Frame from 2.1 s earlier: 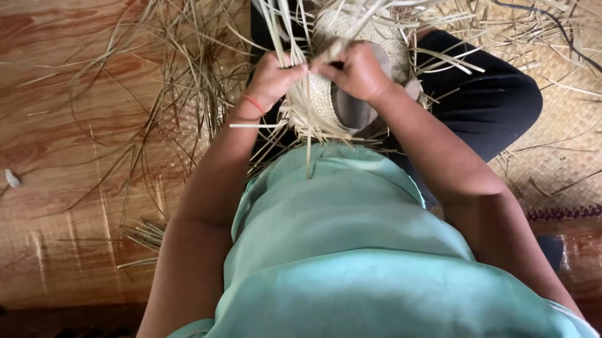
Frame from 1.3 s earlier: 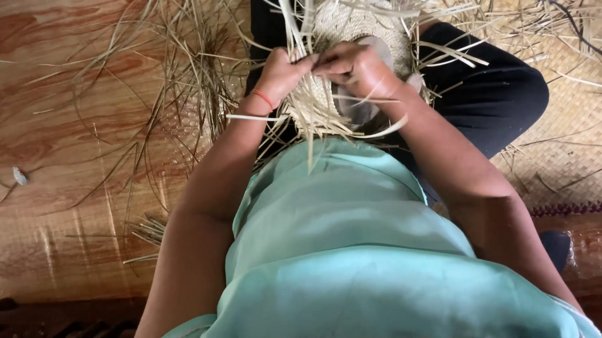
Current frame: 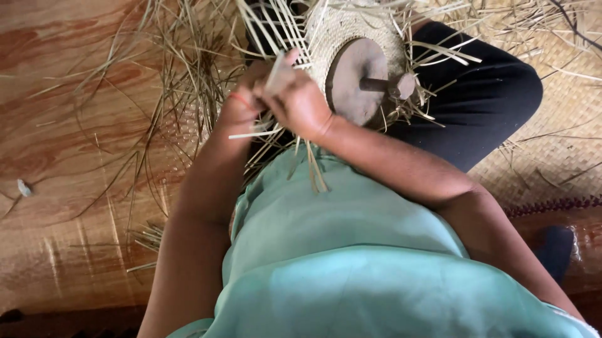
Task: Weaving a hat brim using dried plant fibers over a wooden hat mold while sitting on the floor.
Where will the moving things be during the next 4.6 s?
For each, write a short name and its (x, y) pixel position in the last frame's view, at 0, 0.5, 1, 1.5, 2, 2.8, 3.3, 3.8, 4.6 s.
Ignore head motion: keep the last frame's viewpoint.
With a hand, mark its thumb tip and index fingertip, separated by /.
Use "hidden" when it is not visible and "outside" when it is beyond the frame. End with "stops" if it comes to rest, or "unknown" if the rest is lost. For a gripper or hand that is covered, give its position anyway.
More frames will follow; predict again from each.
woven straw hat on wooden mold: (340, 56) (337, 61) (339, 62) (337, 66) stops
left hand: (276, 85)/(289, 63) (278, 82)/(273, 81) (275, 80)/(275, 83) (276, 78)/(274, 79) (280, 77)/(280, 78) (279, 77)/(286, 81) (285, 81)/(288, 69) (286, 78)/(285, 84) (291, 70)/(287, 82)
right hand: (266, 92)/(261, 87) (261, 131)/(247, 106) (310, 94)/(296, 60) (284, 72)/(290, 65) (283, 67)/(284, 60) (292, 88)/(279, 81) (275, 49)/(281, 44) (290, 75)/(293, 77) (298, 62)/(297, 63)

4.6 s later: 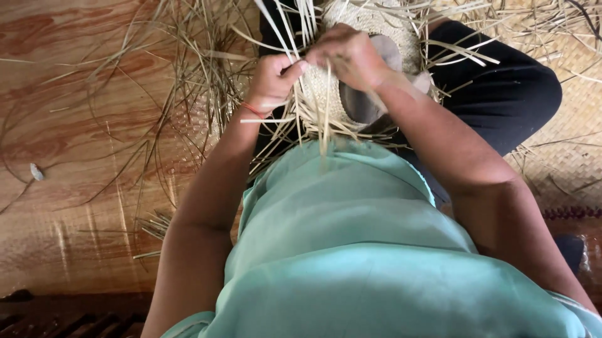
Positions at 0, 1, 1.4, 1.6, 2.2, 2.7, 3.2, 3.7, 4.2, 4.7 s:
left hand: (304, 66)/(299, 78) (305, 66)/(299, 72) (309, 64)/(310, 65) (307, 64)/(304, 66) (314, 64)/(300, 73) (316, 61)/(314, 67) (318, 60)/(315, 56) (324, 74)/(299, 84) (294, 34)/(301, 57) (312, 66)/(305, 55)
right hand: (312, 58)/(310, 59) (302, 42)/(311, 38) (318, 55)/(317, 56) (304, 32)/(307, 27) (332, 45)/(318, 43) (335, 71)/(319, 69) (324, 48)/(320, 38) (344, 93)/(337, 96) (307, 142)/(291, 140) (308, 148)/(293, 141)

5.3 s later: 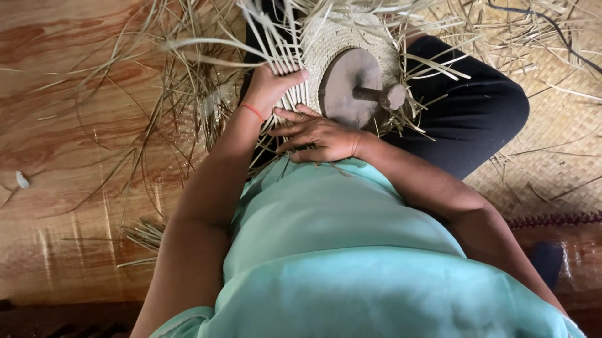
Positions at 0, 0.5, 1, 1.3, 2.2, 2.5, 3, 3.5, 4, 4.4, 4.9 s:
woven straw hat on wooden mold: (340, 66) (339, 73) (353, 77) (348, 78) (344, 77) (345, 76) (341, 78) (341, 72) (340, 79) (344, 80) (345, 74)
thin dried fiber strand: hidden hidden hidden hidden hidden hidden hidden hidden (531, 143) (546, 143) hidden
left hand: (303, 76)/(296, 74) (299, 78)/(296, 68) (310, 82)/(300, 54) (301, 82)/(295, 69) (298, 81)/(296, 68) (300, 79)/(296, 68) (300, 80)/(294, 72) (301, 76)/(294, 74) (301, 83)/(295, 72) (304, 82)/(299, 77) (304, 78)/(296, 68)
right hand: (296, 161)/(282, 154) (492, 71)/(490, 80) (472, 156)/(476, 152) (508, 139)/(517, 130) (527, 141)/(539, 132) (488, 137)/(490, 135) (535, 142)/(539, 139) (485, 129)/(487, 128) (542, 136)/(547, 132) (563, 137)/(568, 134) (489, 121)/(506, 123)

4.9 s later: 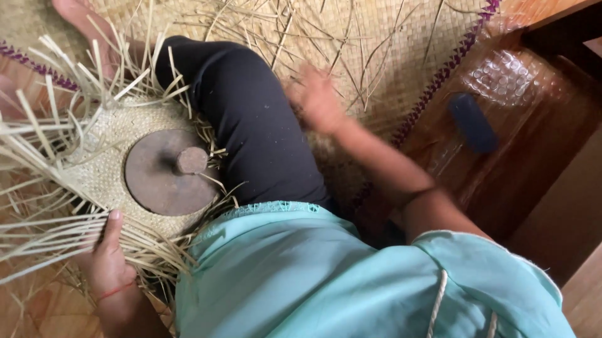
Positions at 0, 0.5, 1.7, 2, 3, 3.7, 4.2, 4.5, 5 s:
woven straw hat on wooden mold: (149, 165) (144, 164) (145, 173) (146, 183) (153, 169) stops
long pale fiber strip: hidden hidden (327, 52) (328, 41) (181, 191) (105, 231) (76, 254) (65, 270) (74, 243)
left hand: (112, 216)/(101, 211) (106, 216)/(100, 213) (110, 219)/(106, 217) (111, 235)/(91, 238) (135, 227)/(140, 213) outside outside outside outside
right hand: (282, 85)/(303, 63) (304, 90)/(306, 61) (324, 39)/(323, 46) (332, 40)/(324, 30) (200, 174)/(198, 175) (245, 166)/(237, 166) (251, 164)/(243, 166) (243, 180)/(240, 186) (241, 173)/(240, 177)

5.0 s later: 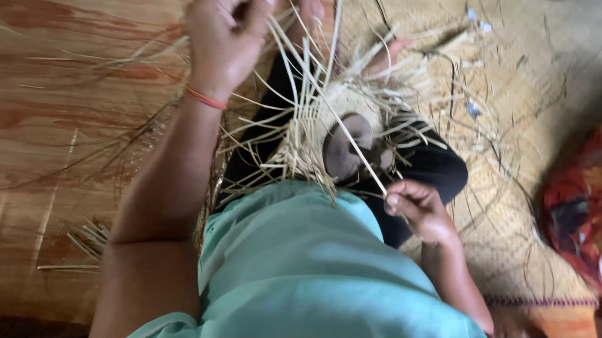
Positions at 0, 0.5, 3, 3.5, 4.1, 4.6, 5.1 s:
long pale fiber strip: (334, 115) (355, 126) hidden hidden hidden hidden hidden
pale dried fiber strip: hidden hidden (511, 188) (527, 179) (537, 149) (463, 130) (461, 76)
left hand: outside (248, 7)/(251, 15) unknown
right hand: (391, 198)/(387, 199) (384, 189)/(382, 187) (489, 196)/(492, 193) (496, 190)/(503, 183) (494, 189)/(485, 185) (429, 188)/(421, 178) (457, 206)/(471, 196)

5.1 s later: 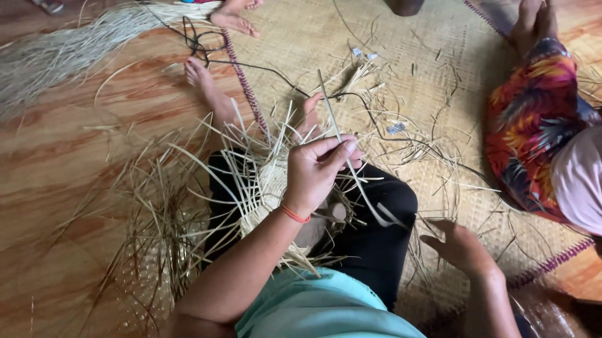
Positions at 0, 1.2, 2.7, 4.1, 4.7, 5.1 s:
woven straw hat on wooden mold: (280, 199) (280, 199) (280, 199) (280, 199) (267, 180) (255, 180)
pale dried fiber strip: (348, 158) (368, 216) (344, 205) (264, 203) (251, 194) (243, 195)
left hand: (351, 147)/(356, 139) (341, 193)/(347, 180) (335, 204)/(338, 187) (228, 207)/(226, 208) (246, 194)/(243, 195) (217, 196)/(220, 192)
right hand: (424, 236)/(430, 219) (352, 194)/(353, 201) (348, 205)/(349, 224) (306, 213)/(298, 202) (263, 196)/(258, 193) (268, 193)/(267, 189)

